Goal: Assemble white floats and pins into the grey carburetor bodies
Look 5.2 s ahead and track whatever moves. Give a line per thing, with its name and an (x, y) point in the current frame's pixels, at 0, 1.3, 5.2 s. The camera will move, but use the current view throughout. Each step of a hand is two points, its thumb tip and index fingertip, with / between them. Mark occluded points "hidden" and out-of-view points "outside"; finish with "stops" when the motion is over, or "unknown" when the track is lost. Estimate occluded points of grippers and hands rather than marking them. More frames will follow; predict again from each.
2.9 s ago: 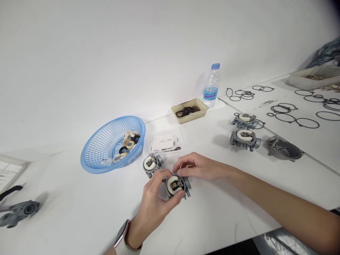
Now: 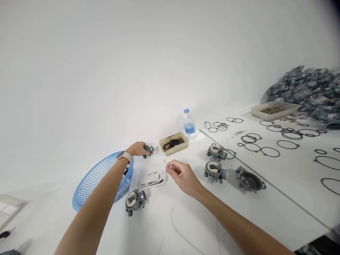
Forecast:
small metal pin: (166, 172) outside hidden
grey carburetor body with white float: (135, 201) (171, 167) (201, 148)
grey carburetor body: outside outside (143, 219)
left hand: (149, 152)/(148, 149) (171, 175)/(169, 166) (142, 213)/(149, 198)
right hand: (168, 168)/(168, 172) outside (161, 218)/(167, 211)

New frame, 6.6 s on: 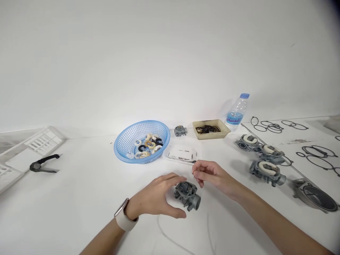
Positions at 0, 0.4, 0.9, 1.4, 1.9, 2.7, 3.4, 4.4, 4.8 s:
small metal pin: (193, 176) (192, 180) (194, 173) (196, 166) (197, 167) (200, 167) (202, 164) (197, 171) (197, 168)
white horseshoe float: hidden hidden hidden hidden hidden hidden (184, 175) (189, 183) (186, 184)
left hand: (187, 215)/(189, 179) (187, 206)/(187, 195) (189, 207)/(187, 190) (165, 170)/(165, 160) unknown
right hand: (193, 173)/(195, 178) (192, 177)/(195, 182) (189, 177)/(189, 182) (198, 165)/(197, 169) (200, 164)/(198, 170) (203, 164)/(201, 171) (205, 159)/(201, 164) (197, 167)/(198, 173) (197, 164)/(197, 170)

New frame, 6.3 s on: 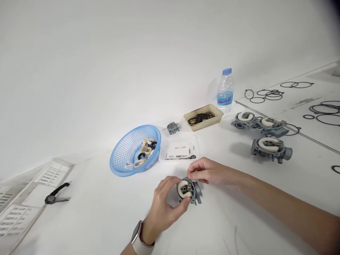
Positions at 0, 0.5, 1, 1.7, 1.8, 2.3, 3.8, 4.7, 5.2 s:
grey carburetor body: (189, 191) (189, 192) (187, 191) (186, 194) (184, 194) (190, 200) hidden (319, 151) (315, 143)
white horseshoe float: (184, 189) (184, 190) (183, 189) (182, 192) (181, 193) (188, 201) hidden (317, 145) (313, 140)
left hand: (187, 197)/(184, 184) (188, 195)/(184, 186) (188, 195)/(182, 187) (190, 202)/(185, 183) (187, 203)/(182, 180) (171, 192)/(174, 175) (184, 198)/(179, 189) (174, 191)/(178, 187) (174, 193)/(178, 191)
right hand: (188, 177)/(189, 183) (183, 178)/(186, 185) (193, 192)/(188, 184) (194, 194)/(189, 185) (192, 200)/(184, 182) (200, 212)/(187, 192) unknown

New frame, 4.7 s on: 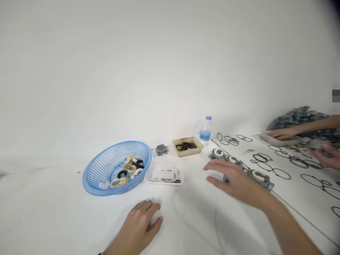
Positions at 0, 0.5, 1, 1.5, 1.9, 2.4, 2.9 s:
grey carburetor body: (260, 180) (257, 177) (203, 196) (167, 212) (168, 214) stops
white horseshoe float: (259, 176) (257, 175) (201, 194) (164, 211) (165, 212) stops
left hand: (157, 217)/(161, 212) (156, 219)/(160, 217) (163, 229)/(164, 207) (161, 233)/(163, 205) (160, 233)/(162, 208) (169, 234)/(161, 207) (167, 237)/(163, 207)
right hand: (211, 176)/(206, 169) (256, 178)/(251, 173) (204, 210)/(186, 190) (173, 227)/(160, 202) (179, 216)/(174, 206) (181, 211)/(175, 206) (180, 210)/(175, 207)

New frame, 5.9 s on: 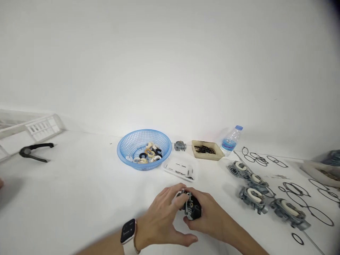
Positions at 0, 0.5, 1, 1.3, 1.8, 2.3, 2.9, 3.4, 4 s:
grey carburetor body: (190, 204) (182, 200) (184, 202) (184, 205) (184, 202) (182, 208) (184, 206) stops
white horseshoe float: hidden hidden hidden hidden (146, 145) (180, 170) (183, 203) (183, 206) (183, 206)
left hand: (195, 234)/(191, 197) (182, 211)/(181, 185) (182, 221)/(184, 192) (180, 220)/(183, 194) (180, 222)/(182, 195) (176, 224)/(182, 198) (185, 221)/(187, 197) (185, 215)/(185, 199) (186, 217)/(184, 201)
right hand: (191, 220)/(181, 198) (193, 226)/(185, 195) (199, 242)/(192, 226) (161, 156)/(161, 155) (144, 144)/(146, 143) (180, 165)/(182, 169) (186, 215)/(181, 199) (198, 171)/(194, 169) (179, 167)/(180, 163)

